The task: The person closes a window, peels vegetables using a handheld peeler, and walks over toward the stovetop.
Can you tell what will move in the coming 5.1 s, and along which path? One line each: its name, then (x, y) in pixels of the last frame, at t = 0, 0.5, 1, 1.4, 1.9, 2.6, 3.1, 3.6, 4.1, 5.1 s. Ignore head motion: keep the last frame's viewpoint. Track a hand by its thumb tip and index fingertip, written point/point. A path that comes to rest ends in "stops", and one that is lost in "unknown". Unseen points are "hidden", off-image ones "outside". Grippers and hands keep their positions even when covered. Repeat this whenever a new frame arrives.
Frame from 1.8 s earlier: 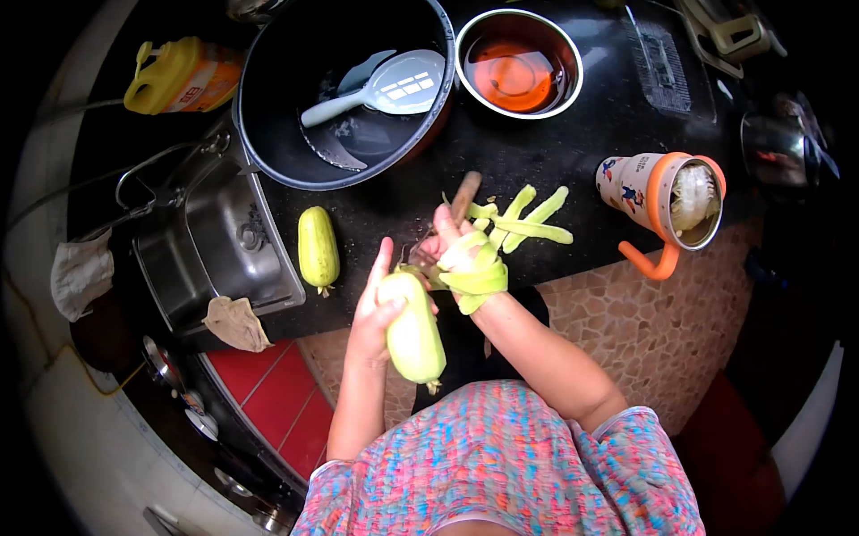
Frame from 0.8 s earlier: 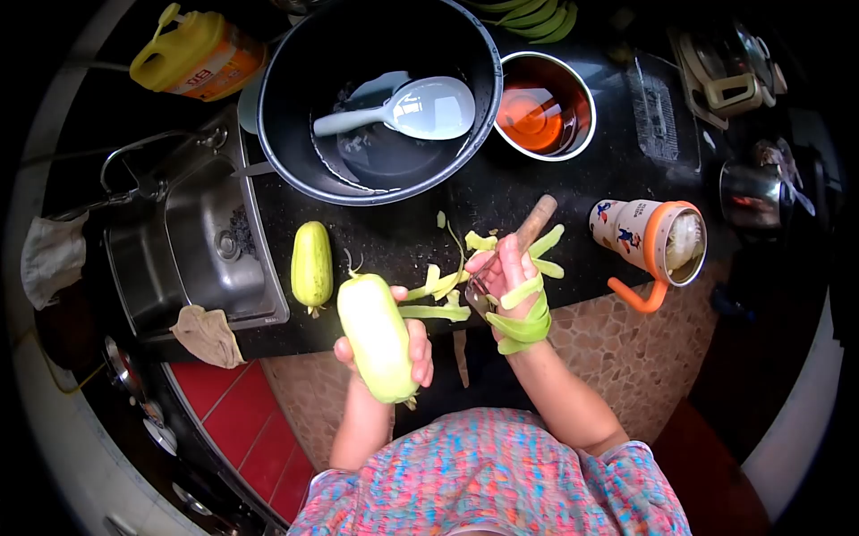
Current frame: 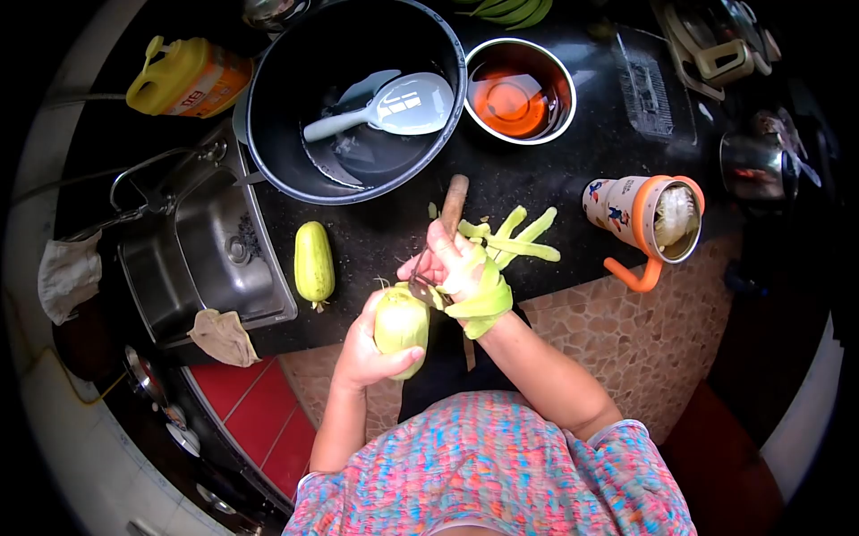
pale green gourd: (400, 330) (410, 316) (412, 315) (404, 323) (403, 321) (365, 309) (291, 303) stops
pale green gourd: (314, 263) (314, 263) (314, 263) (314, 263) (314, 263) (314, 263) (314, 263) (318, 254) (362, 290) (355, 287)
wooden-handled peeler: (443, 239) (463, 242) (467, 244) (458, 244) (439, 253) (446, 244) (450, 248) (451, 241) (433, 261) (422, 263)
left hand: (422, 354)/(406, 293) (433, 333)/(402, 284) (393, 311)/(412, 271) (424, 333)/(402, 279) (427, 328)/(382, 282) (378, 314)/(338, 277) (291, 285)/(252, 268) (332, 255)/(293, 229) (321, 272)/(362, 262) (313, 294)/(343, 266)
right hand: (437, 222)/(420, 252) (468, 219)/(441, 243) (480, 226)/(452, 246) (460, 220)/(440, 237) (434, 233)/(421, 255) (433, 231)/(431, 243) (460, 228)/(448, 253) (453, 221)/(439, 234) (422, 248)/(405, 259) (416, 246)/(401, 258)

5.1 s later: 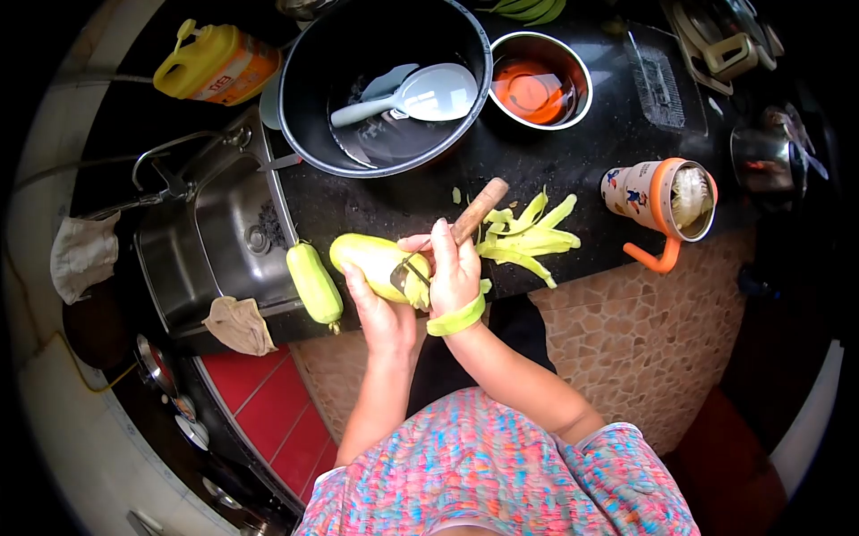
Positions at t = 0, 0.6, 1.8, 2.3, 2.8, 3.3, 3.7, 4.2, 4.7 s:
wooden-handled peeler: (450, 239) (446, 247) (475, 232) (466, 235) (465, 231) (447, 246) (464, 236) (466, 240) (458, 242)
left hand: (339, 268)/(369, 243) (367, 247)/(376, 242) (368, 256)/(377, 232) (362, 250)/(377, 244) (347, 257)/(364, 246) (358, 251)/(380, 243) (357, 261)/(374, 249) (352, 256)/(376, 237) (359, 254)/(382, 245)
right hand: (444, 222)/(429, 234) (427, 245)/(417, 242) (471, 213)/(452, 225) (463, 217)/(445, 236) (463, 216)/(446, 219) (433, 238)/(418, 243) (460, 217)/(439, 241) (461, 224)/(435, 237) (446, 231)/(431, 238)

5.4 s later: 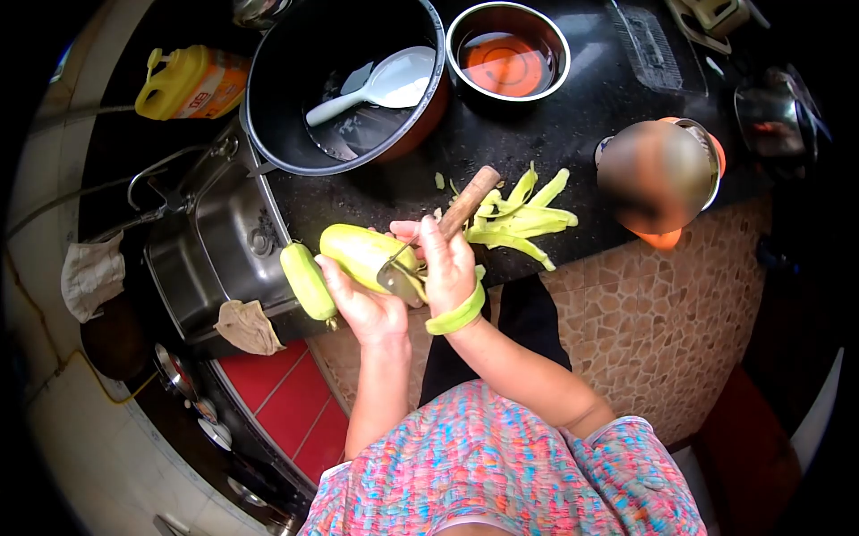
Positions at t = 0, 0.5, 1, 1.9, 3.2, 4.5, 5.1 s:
pale green gourd: (369, 260) (373, 265) (365, 252) (389, 263) (398, 281) (415, 285) (393, 248)
wooden-handled peeler: (440, 232) (461, 222) (471, 217) (477, 227) (447, 196) (450, 181) (432, 225)
left hand: (323, 259)/(350, 233) (330, 255)/(370, 231) (321, 249)/(342, 231) (351, 251)/(383, 235) (361, 259)/(404, 242) (389, 268)/(418, 246) (353, 235)/(392, 216)
right hand: (428, 219)/(409, 227) (464, 203)/(444, 222) (460, 204)/(447, 221) (476, 211)/(447, 227) (447, 177)/(435, 201) (445, 166)/(437, 192) (418, 225)/(406, 204)

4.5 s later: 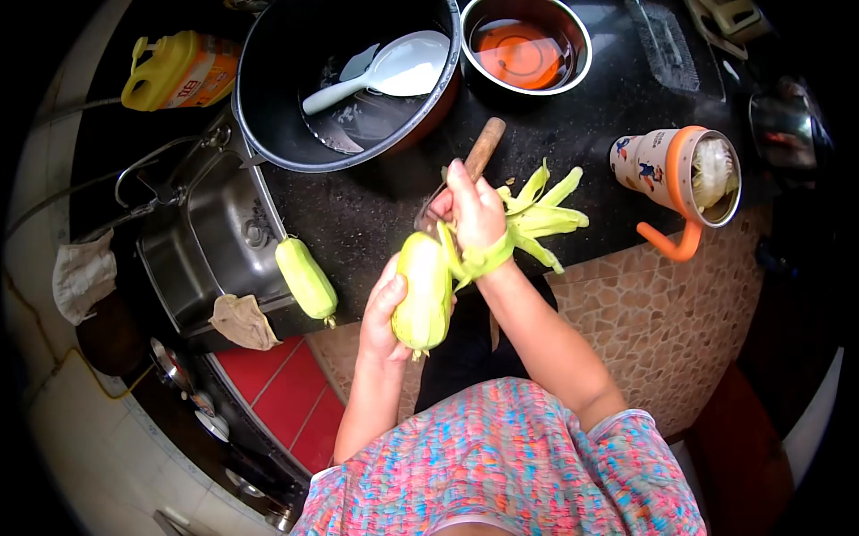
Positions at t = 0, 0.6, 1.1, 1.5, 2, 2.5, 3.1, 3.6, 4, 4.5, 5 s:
pale green gourd: (421, 291) (397, 249) (407, 259) (406, 274) (403, 252) (427, 278) (402, 243) (415, 253) (424, 275) (405, 248) (411, 226)
wooden-handled peeler: (460, 178) (441, 227) (444, 210) (464, 166) (447, 234) (464, 186) (451, 222) (460, 213) (452, 188) (495, 154) (468, 200)
left hand: (394, 274)/(424, 247) (354, 235)/(397, 215) (367, 244)/(402, 225) (366, 257)/(410, 239) (365, 241)/(398, 222) (393, 264)/(432, 247) (364, 230)/(399, 210) (383, 244)/(410, 224) (401, 269)/(423, 236) (363, 237)/(409, 217) (380, 211)/(409, 194)
right hand: (456, 162)/(446, 190) (426, 228)/(412, 203) (429, 205)/(417, 204) (463, 145)/(447, 167) (431, 234)/(420, 208) (455, 176)/(437, 192) (438, 218)/(422, 198) (449, 207)/(430, 203) (452, 173)/(435, 200) (500, 133)/(469, 143) (456, 194)/(428, 182)

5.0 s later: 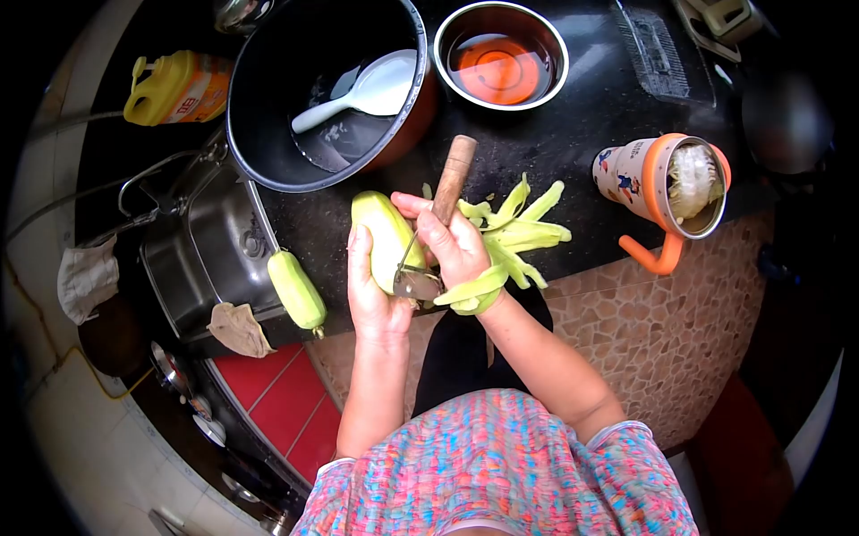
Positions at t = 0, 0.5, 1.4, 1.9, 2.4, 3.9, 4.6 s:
pale green gourd: (387, 243) (412, 266) (393, 238) (419, 271) (393, 256) (400, 240) (404, 270)
wooden-handled peeler: (438, 217) (449, 197) (440, 206) (450, 197) (455, 183) (438, 212) (448, 178)
left hand: (355, 228)/(385, 212) (385, 255)/(411, 231) (365, 226)/(394, 209) (398, 264)/(415, 237) (354, 244)/(394, 226) (367, 224)/(399, 206) (369, 252)/(414, 240)
right hand: (423, 212)/(401, 200) (436, 192)/(419, 195) (425, 201)/(406, 192) (440, 190)/(425, 194) (450, 172)/(417, 183) (424, 211)/(411, 195) (446, 158)/(434, 182)

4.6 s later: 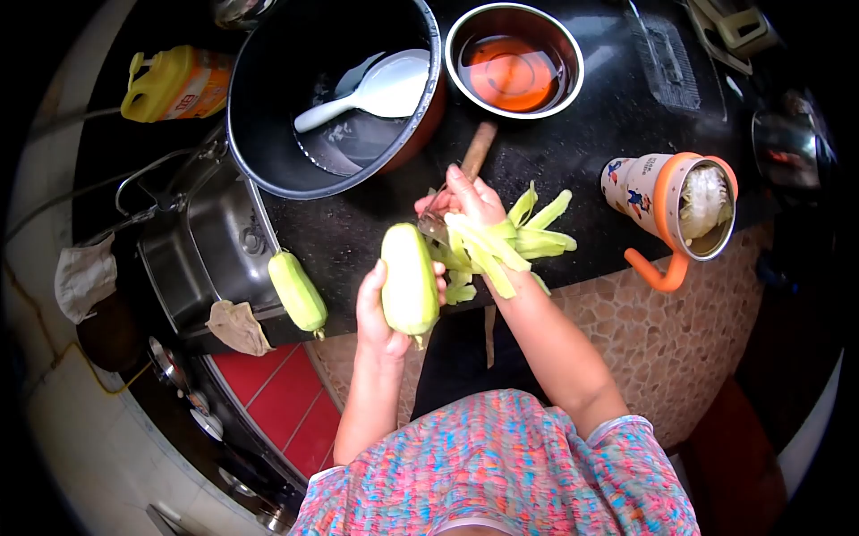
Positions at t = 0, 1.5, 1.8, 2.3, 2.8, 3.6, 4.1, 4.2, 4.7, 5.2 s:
pale green gourd: (409, 279) (402, 267) (401, 257) (419, 279) (386, 259) (423, 296) (403, 285) (404, 294) (404, 284) (343, 284)
wooden-handled peeler: (456, 185) (457, 207) (447, 238) (456, 187) (450, 212) (460, 188) (443, 210) (439, 210) (444, 221) (448, 212)
left hand: (374, 261)/(420, 247) (363, 250)/(409, 237) (363, 238)/(374, 208) (388, 257)/(426, 223) (345, 246)/(374, 220) (399, 290)/(413, 241) (420, 313)/(401, 253) (420, 320)/(410, 259) (414, 301)/(395, 252) (359, 287)/(322, 259)
right hand: (454, 165)/(442, 189) (447, 198)/(421, 202) (431, 239)/(417, 226) (451, 172)/(440, 201) (440, 209)/(416, 199) (451, 179)/(438, 201) (436, 199)/(415, 225) (430, 203)/(421, 229) (428, 218)/(413, 234) (429, 212)/(436, 206)

